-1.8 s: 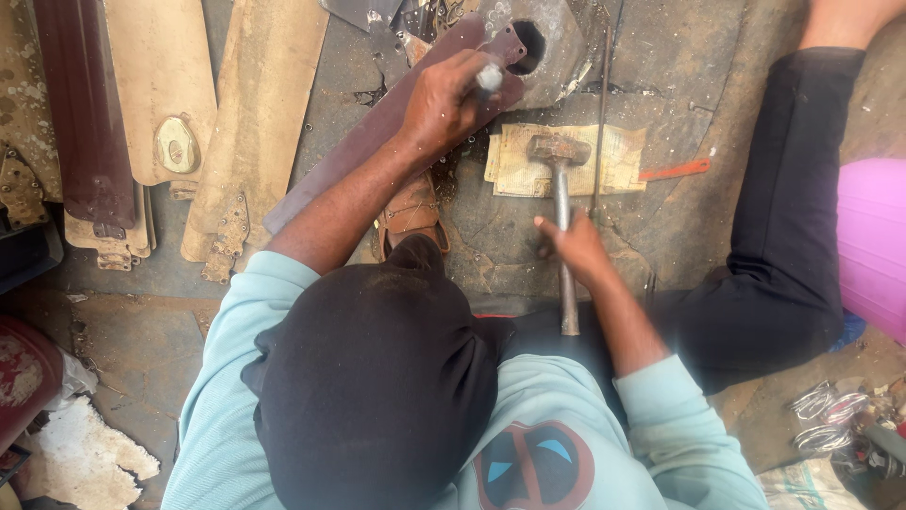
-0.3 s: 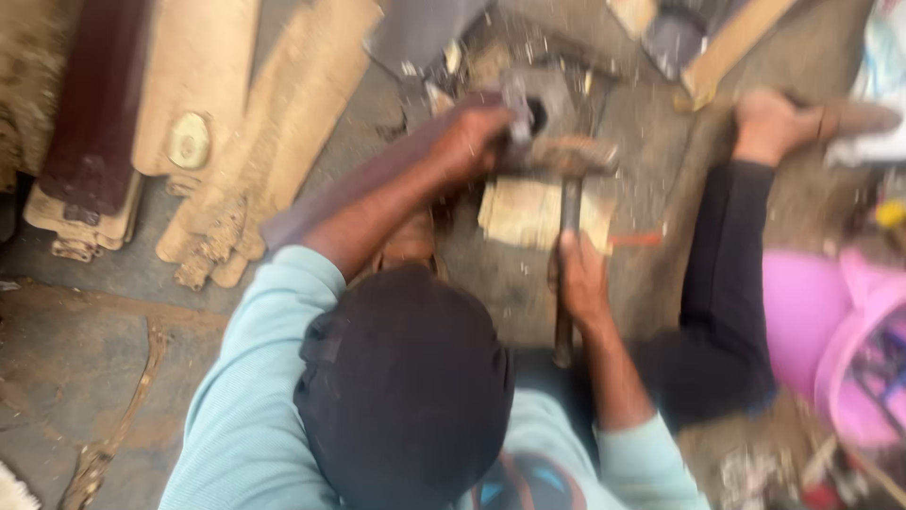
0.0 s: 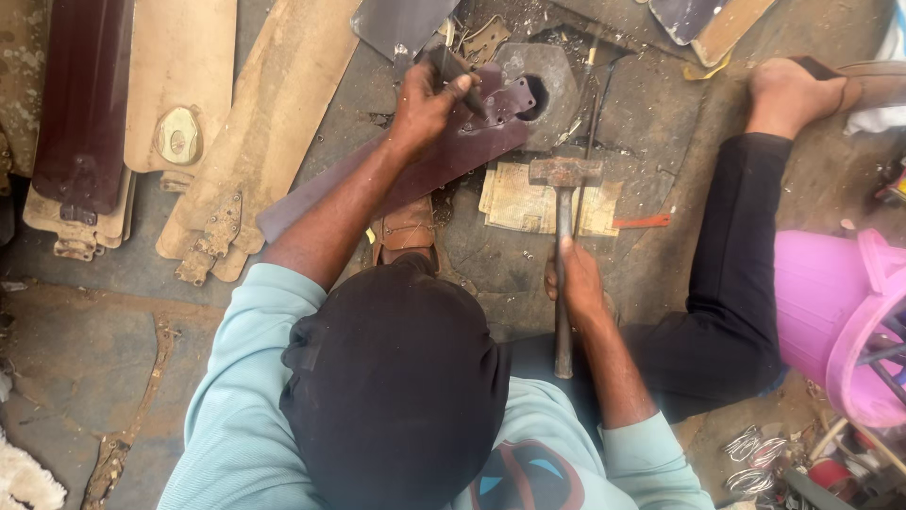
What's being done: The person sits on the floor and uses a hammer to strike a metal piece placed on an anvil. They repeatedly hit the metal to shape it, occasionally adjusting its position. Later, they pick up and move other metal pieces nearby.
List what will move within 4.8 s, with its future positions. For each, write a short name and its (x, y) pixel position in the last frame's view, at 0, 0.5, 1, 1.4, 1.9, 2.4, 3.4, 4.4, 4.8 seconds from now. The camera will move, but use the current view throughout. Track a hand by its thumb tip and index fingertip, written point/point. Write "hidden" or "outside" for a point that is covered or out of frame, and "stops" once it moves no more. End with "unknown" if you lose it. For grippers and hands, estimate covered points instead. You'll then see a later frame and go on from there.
metal-handled hammer: (563, 241) (553, 246) (548, 251) (546, 254) (545, 254) (547, 252) (553, 249) (735, 190) (562, 203)
steel punch: (462, 82) (459, 100) (468, 141) (468, 111) (466, 113) (495, 84) (506, 93) (505, 110) (492, 113)
maroon fan blade: (403, 167) (415, 161) (418, 183) (429, 164) (427, 165) (428, 163) (418, 169) (382, 172) (376, 176)
small maroon blade bracket: (508, 101) (511, 104) (503, 145) (521, 113) (519, 112) (529, 105) (530, 105) hidden hidden
left hand: (466, 80)/(466, 78) (471, 95)/(464, 91) (480, 138)/(477, 135) (481, 102)/(476, 106) (478, 102)/(471, 106) (510, 94)/(502, 84) (516, 95)/(510, 90) (507, 113)/(514, 99) (485, 115)/(501, 96)
right hand: (569, 235)/(551, 261) (557, 239)/(543, 264) (548, 244)/(539, 268) (546, 244)/(538, 269) (546, 246)/(537, 270) (546, 242)/(536, 266) (549, 243)/(545, 268) (692, 251)/(701, 221) (551, 202)/(563, 209)

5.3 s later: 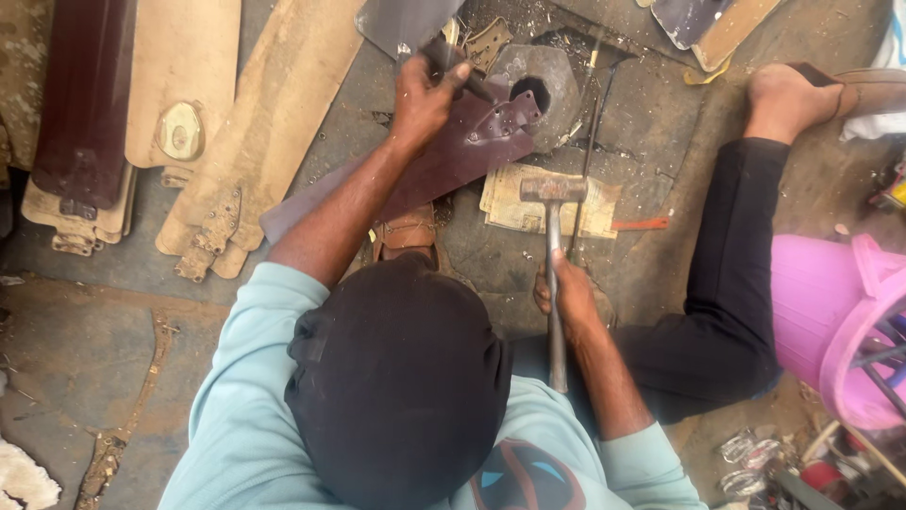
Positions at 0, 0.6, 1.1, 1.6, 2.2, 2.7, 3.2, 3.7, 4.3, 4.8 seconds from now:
steel punch: (462, 74) (434, 132) (429, 88) (455, 107) (460, 116) (456, 115) (476, 97) (497, 76) stops
maroon fan blade: (411, 170) (413, 164) (429, 123) (433, 143) stops
small maroon blade bracket: (508, 116) (510, 115) (503, 54) (524, 96) (532, 102) (529, 97) (535, 96) stops
left hand: (466, 70)/(463, 66) (446, 113)/(438, 111) (434, 60)/(434, 78) (462, 89)/(450, 105) (472, 100)/(457, 110) (466, 98)/(447, 113) (486, 101)/(472, 92) (509, 91)/(500, 76) stops

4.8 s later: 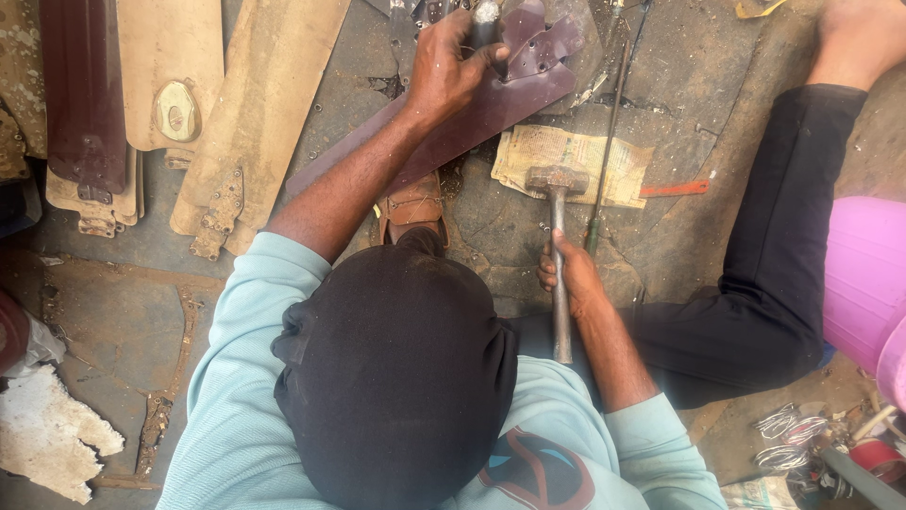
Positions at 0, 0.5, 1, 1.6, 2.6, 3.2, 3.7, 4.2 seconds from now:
metal-handled hammer: (558, 244) (574, 223) (794, 230) (778, 296) (544, 255) (552, 232) stops
steel punch: (486, 34) (513, 62) (508, 89) (491, 93) (488, 179) (486, 171) stops
maroon fan blade: (432, 118) (425, 120) (400, 134) (393, 137) (420, 135) (409, 127) (430, 107) (409, 14)
small maroon blade bracket: (546, 48) (552, 47) (547, 58) (530, 56) (531, 65) (518, 73) (600, 103) outside
left hand: (506, 48)/(493, 33) (505, 69)/(515, 64) (506, 101)/(514, 80) (491, 99)/(497, 85) (491, 196)/(478, 179) (474, 154)/(459, 84) (447, 163)/(444, 68) (393, 94)/(384, 21)
right hand: (559, 230)/(548, 251) (553, 230)/(561, 243) (609, 227)/(618, 218) (605, 254)/(601, 245) (541, 218)/(578, 219) (534, 78)/(534, 76) (596, 123)/(598, 118) (505, 76)/(509, 64)

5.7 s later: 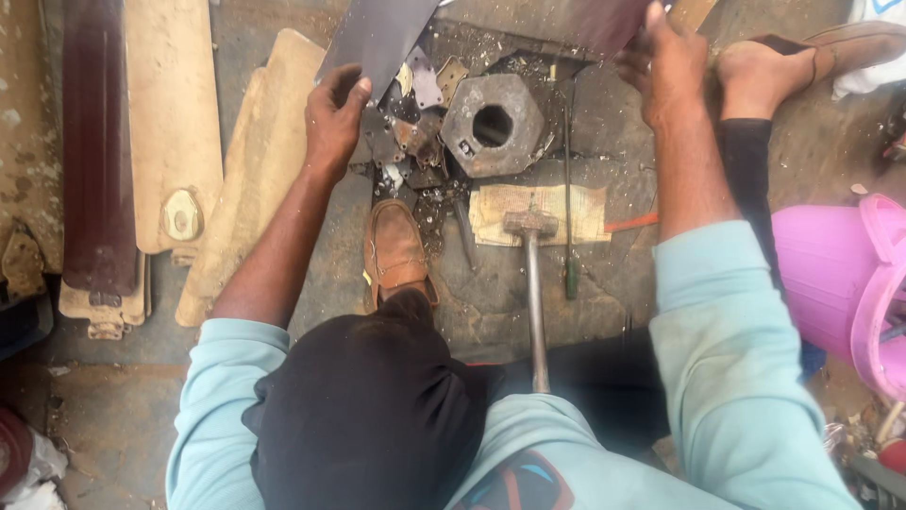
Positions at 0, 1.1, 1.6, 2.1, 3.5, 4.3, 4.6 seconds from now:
steel punch: (466, 232) (466, 232) (466, 232) (466, 232) (466, 232) (508, 256) (533, 215)
paint-speckled gray-purple fan blade: (379, 31) (419, 83) (455, 200) (426, 229) (428, 222) (407, 205) (411, 202)
left hand: (372, 90)/(359, 74) (361, 127)/(343, 135) (395, 295)/(395, 285) (409, 240)/(383, 216) (427, 220)/(397, 198) (413, 164)/(405, 152) (432, 175)/(408, 152)
right hand: (656, 12)/(644, 20) (546, 216)/(549, 209) (498, 210)/(494, 207) (447, 246)/(446, 239) (518, 246)/(523, 247) (511, 282)/(507, 280) (506, 230)/(515, 214)

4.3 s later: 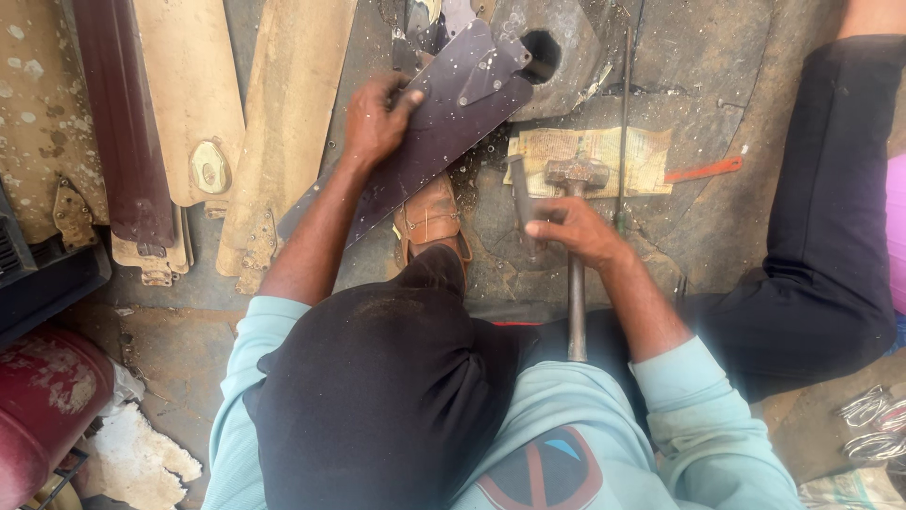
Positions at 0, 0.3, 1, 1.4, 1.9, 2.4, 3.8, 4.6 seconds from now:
metal-handled hammer: (576, 241) (576, 241) (576, 241) (576, 241) (576, 241) (576, 241) (681, 209) (771, 286)
steel punch: (522, 201) (554, 153) (532, 88) (534, 87) (529, 84) (510, 69) (497, 84) (487, 101)
paint-speckled gray-purple fan blade: (415, 142) (421, 139) (412, 141) (412, 141) (401, 145) (402, 142) (379, 152) (373, 167)
left hand: (418, 94)/(410, 80) (441, 106)/(416, 80) (444, 112)/(421, 85) (445, 113)/(422, 86) (500, 121)/(479, 51) (518, 81)/(519, 55) (501, 103)/(505, 82) (492, 107)/(499, 89)
right hand: (523, 230)/(522, 227) (520, 171)/(534, 152) (510, 92)/(515, 81) (511, 91)/(523, 77) (513, 87)/(514, 80) (553, 158)/(583, 139) (646, 238)/(662, 203) (665, 218)/(635, 224)

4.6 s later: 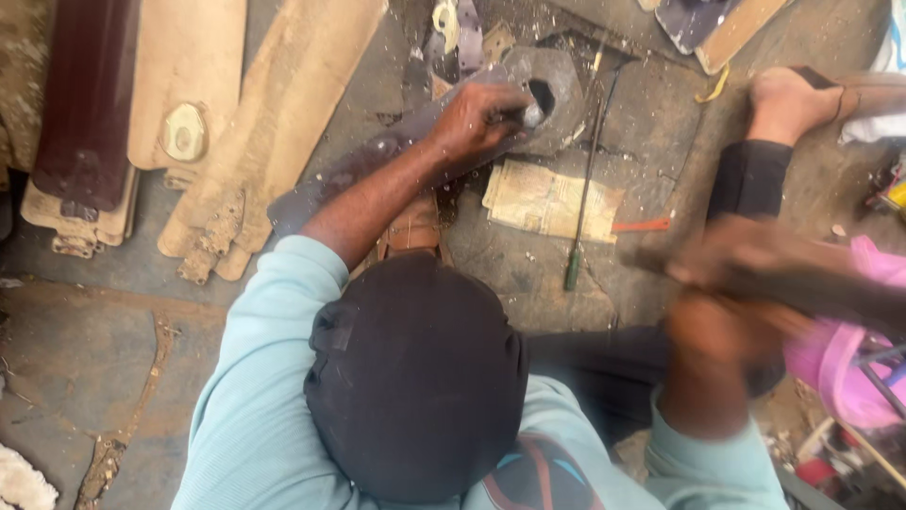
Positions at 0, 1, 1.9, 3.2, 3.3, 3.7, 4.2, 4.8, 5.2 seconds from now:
metal-handled hammer: (779, 286) (563, 206) (559, 216) (558, 218) (559, 217) (560, 216) (560, 216) (607, 192) (727, 196)
steel punch: (522, 115) (491, 56) (457, 82) (490, 76) (495, 70) (513, 43) (514, 41) (541, 87) (537, 95)
paint-speckled gray-purple fan blade: (401, 156) (430, 138) (433, 130) (444, 136) (445, 132) (445, 130) (444, 132) (429, 135) (406, 145)
left hand: (525, 121)/(536, 106) (498, 56)/(492, 36) (451, 58)/(457, 56) (498, 64)/(494, 55) (504, 63)/(498, 50) (530, 50)/(522, 31) (531, 54)/(525, 34) (536, 90)/(551, 71) (537, 101)/(550, 81)
right hand: (706, 226)/(669, 232) (573, 200)/(552, 229) (569, 205)/(550, 237) (566, 208)/(548, 239) (567, 207)/(549, 237) (568, 206)/(551, 236) (569, 205)/(551, 236) (612, 199)/(590, 219) (626, 222)/(629, 218)

